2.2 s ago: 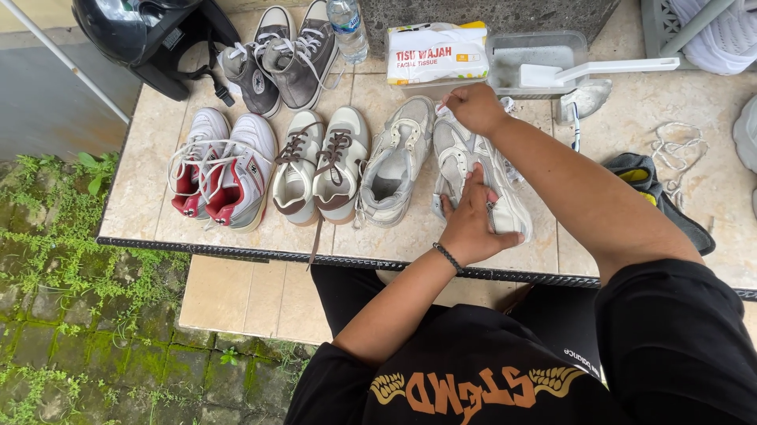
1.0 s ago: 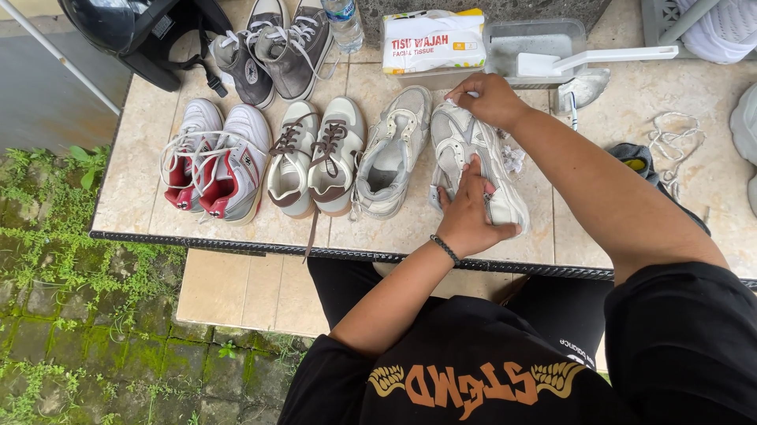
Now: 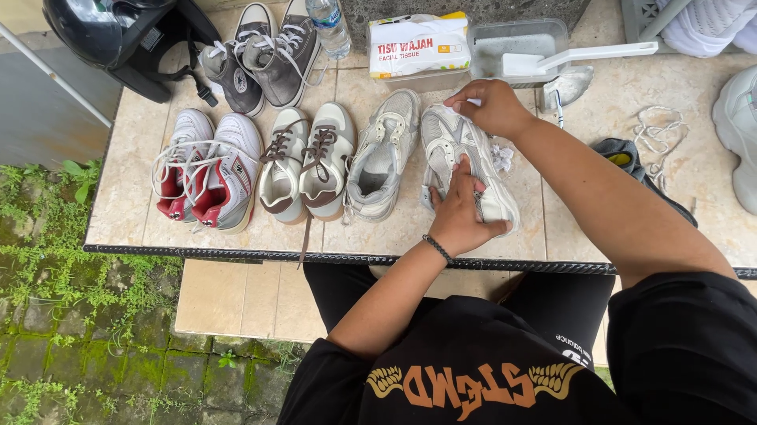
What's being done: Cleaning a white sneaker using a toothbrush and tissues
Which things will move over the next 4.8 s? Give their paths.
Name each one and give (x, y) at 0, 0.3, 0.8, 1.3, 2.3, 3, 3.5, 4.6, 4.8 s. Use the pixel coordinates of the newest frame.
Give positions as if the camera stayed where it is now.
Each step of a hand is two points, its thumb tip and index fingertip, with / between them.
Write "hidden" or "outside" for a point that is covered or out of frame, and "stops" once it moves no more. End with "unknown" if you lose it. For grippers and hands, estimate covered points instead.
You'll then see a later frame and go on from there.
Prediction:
crumpled white tissue: (455, 106) (459, 114) (468, 119) (472, 119) (487, 144) (485, 120) (476, 135) (464, 111) (466, 114)
right hand: (453, 104)/(446, 102) (461, 110)/(452, 107) (471, 116)/(462, 114) (478, 113)/(471, 105) (489, 145)/(484, 140) (489, 120)/(481, 114) (485, 138)/(473, 131) (460, 112)/(464, 111) (464, 113)/(468, 113)

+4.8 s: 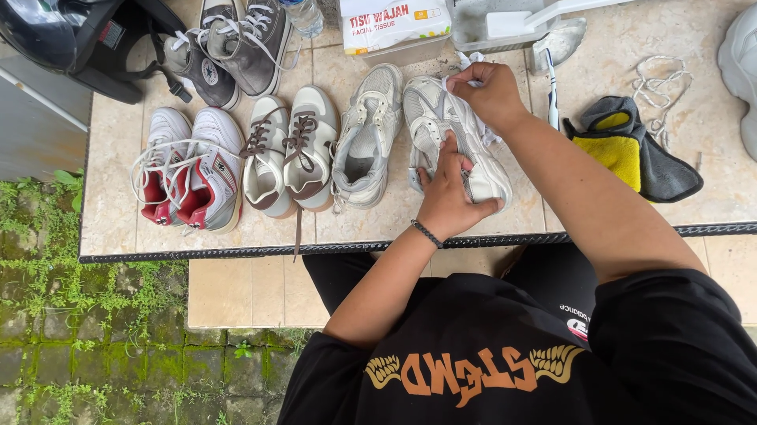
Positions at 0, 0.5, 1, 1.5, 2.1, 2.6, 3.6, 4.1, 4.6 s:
crumpled white tissue: (450, 85) (455, 91) (466, 100) (474, 112) (483, 139) (468, 113) (475, 118) (479, 143) (478, 118)
right hand: (447, 84)/(452, 83) (453, 86)/(462, 94) (461, 94)/(469, 104) (471, 108)/(469, 112) (481, 134)/(483, 132) (465, 109)/(470, 106) (474, 131)/(465, 104) (481, 144)/(476, 138) (475, 122)/(478, 110)

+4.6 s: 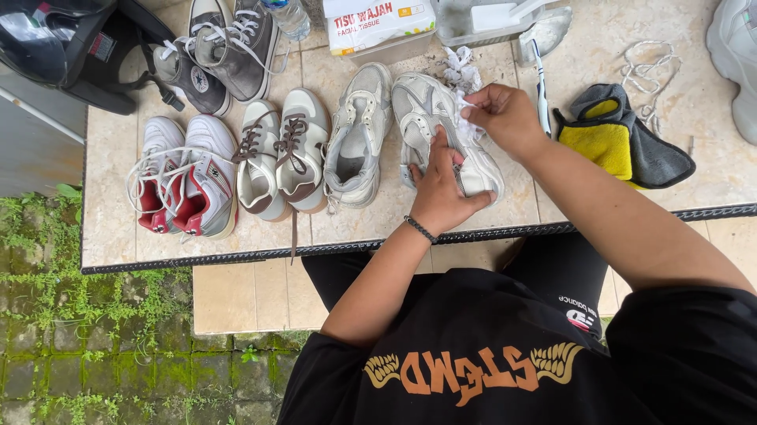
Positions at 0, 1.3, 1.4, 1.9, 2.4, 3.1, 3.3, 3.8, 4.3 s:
crumpled white tissue: (467, 111) (476, 138) (482, 145) (467, 137) (459, 133) (465, 141) (474, 151) (495, 176) (493, 151)
right hand: (464, 115)/(467, 103) (477, 138)/(477, 134) (486, 148)/(485, 144) (472, 142)/(467, 136) (463, 136)/(463, 128) (474, 145)/(472, 141) (487, 158)/(483, 154) (503, 179)/(501, 174) (499, 151)/(499, 141)

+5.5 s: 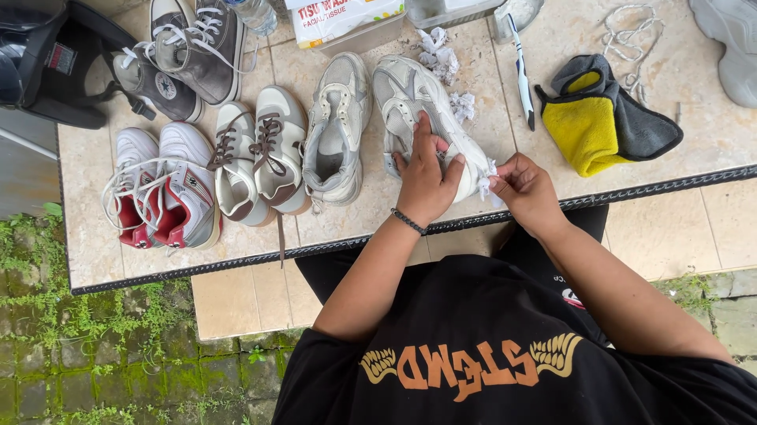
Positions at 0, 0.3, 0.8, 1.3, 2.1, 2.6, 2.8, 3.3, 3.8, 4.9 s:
crumpled white tissue: (488, 181) (483, 160) (478, 189) (475, 181) (489, 182) (484, 184) (458, 149) (472, 171) (492, 173) (488, 174)
left hand: (460, 160)/(446, 153) (454, 158)/(446, 153) (456, 155)/(447, 148) (453, 157)/(442, 136) (457, 158)/(450, 153) (450, 156)/(450, 151) stops
right hand: (483, 179)/(492, 174) (482, 152)/(492, 143) (476, 186)/(483, 183) (473, 182)/(480, 178) (492, 181)/(499, 174) (483, 180)/(487, 169) (464, 154)/(462, 146) (471, 172)/(472, 160) (492, 171)/(491, 157) (491, 173)/(491, 163)

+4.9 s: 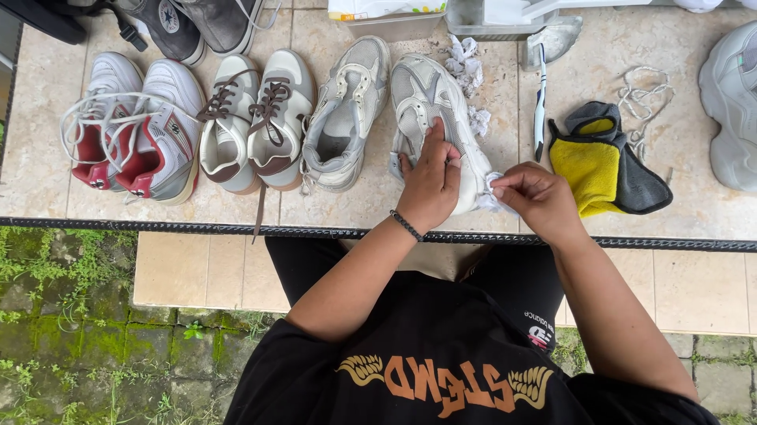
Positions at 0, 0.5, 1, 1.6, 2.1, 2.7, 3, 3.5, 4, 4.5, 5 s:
crumpled white tissue: (491, 192) (475, 193) (502, 203) (518, 173) (506, 141) (485, 153) (491, 158) (491, 163) (491, 167) (499, 191) (497, 203)
left hand: (455, 164)/(456, 162) (454, 154)/(449, 129) (459, 162)/(457, 162) (465, 168)/(457, 162) (452, 169)/(457, 162) (458, 153)/(459, 153) (497, 182)/(473, 143) (480, 169)/(470, 167) (483, 174)/(475, 169) (471, 163)/(487, 145) (453, 174)/(467, 143)
right hand: (494, 192)/(496, 183) (482, 194)/(477, 189) (506, 194)/(499, 192) (519, 175)/(519, 144) (506, 140)/(516, 125) (478, 151)/(489, 147) (484, 154)/(495, 154) (480, 167)/(488, 161) (481, 166)/(484, 160) (489, 194)/(496, 191) (487, 204)/(492, 199)

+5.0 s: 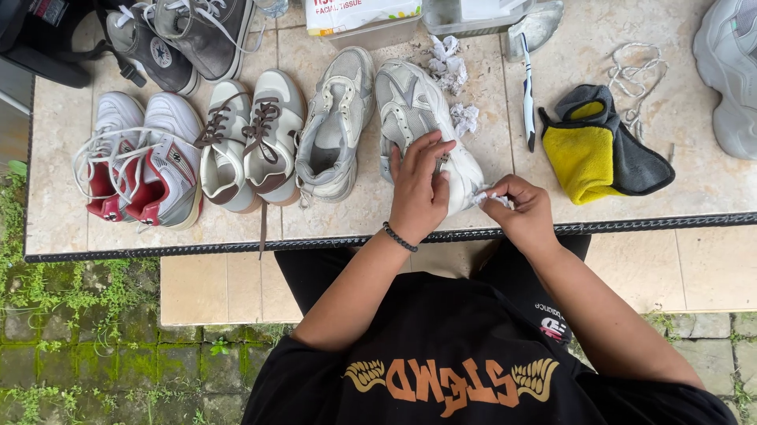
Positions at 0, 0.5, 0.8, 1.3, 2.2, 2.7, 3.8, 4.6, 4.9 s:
white and grey laceless sneaker: (427, 135) (424, 136) (435, 133) (447, 127) (445, 110) (430, 98) (410, 148) (419, 141) (422, 145)
crumpled white tissue: (492, 198) (456, 140) (484, 172) (518, 173) (524, 88) (499, 95) (469, 185) (495, 158) (460, 153)
left hand: (443, 174)/(452, 143) (441, 178)/(435, 137) (448, 174)/(449, 156) (465, 181)/(477, 149) (439, 72)/(413, 65) (437, 59)/(392, 47) (393, 70)/(380, 77) (381, 74)/(390, 67) (384, 78)/(392, 68)
right hand: (482, 200)/(486, 195) (456, 139)/(445, 130) (488, 182)/(478, 171) (513, 170)/(514, 153) (517, 92)/(525, 79) (493, 94)/(503, 85) (470, 185)/(465, 179) (490, 169)/(501, 143) (453, 157)/(459, 144)

